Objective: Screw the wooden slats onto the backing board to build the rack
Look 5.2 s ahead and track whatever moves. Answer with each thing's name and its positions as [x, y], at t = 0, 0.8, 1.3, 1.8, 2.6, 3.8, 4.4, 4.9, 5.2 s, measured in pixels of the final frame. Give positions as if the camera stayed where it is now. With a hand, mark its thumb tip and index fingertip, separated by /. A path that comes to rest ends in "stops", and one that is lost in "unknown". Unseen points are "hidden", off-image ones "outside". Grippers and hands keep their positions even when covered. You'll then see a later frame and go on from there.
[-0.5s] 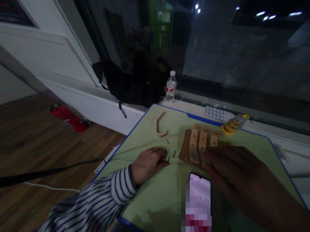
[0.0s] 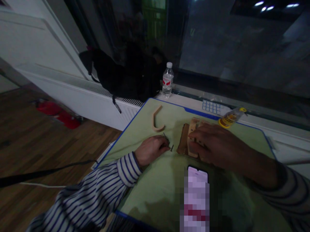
small metal screw: [165, 135] [167, 131] [175, 136] [197, 141] hidden [213, 141] [212, 142] hidden hidden
left hand: [169, 150]/[168, 148] [164, 138]/[166, 140] [172, 138]/[174, 137] [190, 143]/[192, 145] [205, 115]/[206, 108] [214, 129]/[219, 129] stops
right hand: [192, 145]/[195, 148] [190, 137]/[191, 140] [198, 136]/[194, 137] [199, 151]/[194, 146] [245, 137]/[238, 129] [218, 149]/[213, 145] [216, 150]/[211, 146] stops

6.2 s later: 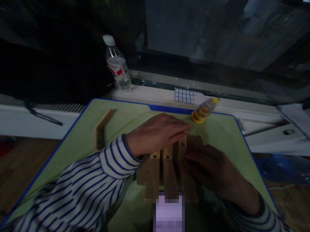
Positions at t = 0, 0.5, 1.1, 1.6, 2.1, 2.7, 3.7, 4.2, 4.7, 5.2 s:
yellow and black screwdriver: hidden [223, 172] [223, 172] [224, 172] [278, 169] [237, 153] [209, 158] stops
left hand: [187, 136]/[191, 132] [180, 170]/[189, 153] [185, 206]/[192, 184] [185, 210]/[192, 184] [182, 150]/[188, 139] [189, 208]/[194, 183] [188, 207]/[197, 193] stops
right hand: [190, 167]/[184, 159] [232, 173]/[225, 163] [231, 176]/[232, 163] [222, 178]/[223, 170] [263, 170]/[265, 155] [232, 153]/[240, 132] [210, 162]/[210, 144] stops

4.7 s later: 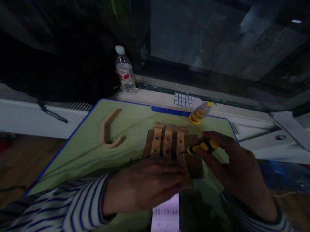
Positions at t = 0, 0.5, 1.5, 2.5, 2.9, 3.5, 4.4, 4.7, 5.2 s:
yellow and black screwdriver: [201, 147] [201, 147] [201, 147] [213, 148] [214, 147] [208, 140] [201, 140] [201, 141] [200, 143]
left hand: [183, 190]/[191, 181] [182, 191]/[191, 180] [182, 190]/[192, 179] outside/[167, 227] outside/[166, 211] [182, 193]/[188, 177] [181, 191]/[189, 177] stops
right hand: [202, 153]/[203, 137] [203, 152]/[203, 137] [203, 152]/[203, 137] [213, 154]/[218, 133] [212, 154]/[218, 132] [208, 145]/[213, 125] [201, 145]/[205, 125] [201, 145]/[204, 126] [201, 148]/[202, 129]

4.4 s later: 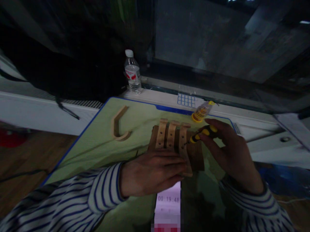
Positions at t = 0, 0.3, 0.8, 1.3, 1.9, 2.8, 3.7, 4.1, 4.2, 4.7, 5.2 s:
yellow and black screwdriver: [202, 134] [202, 135] [201, 137] [198, 140] [197, 140] [198, 139] [198, 138] stops
left hand: [183, 179]/[190, 168] [183, 179]/[190, 168] [182, 178]/[190, 169] [183, 178]/[189, 168] [182, 178]/[189, 169] [181, 178]/[189, 169] [186, 144]/[191, 140] [191, 147]/[192, 141] [191, 146]/[191, 141] stops
right hand: [202, 139]/[206, 121] [202, 139]/[205, 121] [202, 141]/[203, 124] [202, 146]/[197, 128] [202, 147]/[197, 129] [200, 144]/[199, 126] [199, 142]/[198, 125] [197, 142]/[197, 124] [196, 142]/[196, 123] [196, 142]/[197, 120] [198, 139]/[194, 126]

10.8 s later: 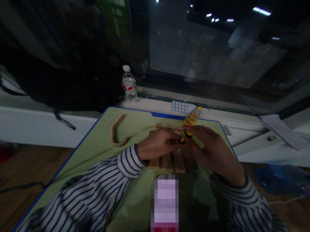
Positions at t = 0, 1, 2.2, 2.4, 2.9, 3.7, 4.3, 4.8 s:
right hand: [188, 141]/[181, 130] [185, 142]/[183, 131] [187, 143]/[181, 129] [187, 143]/[181, 130] [186, 142]/[183, 132] [184, 146]/[183, 130] [195, 145]/[192, 123] [191, 142]/[182, 126]

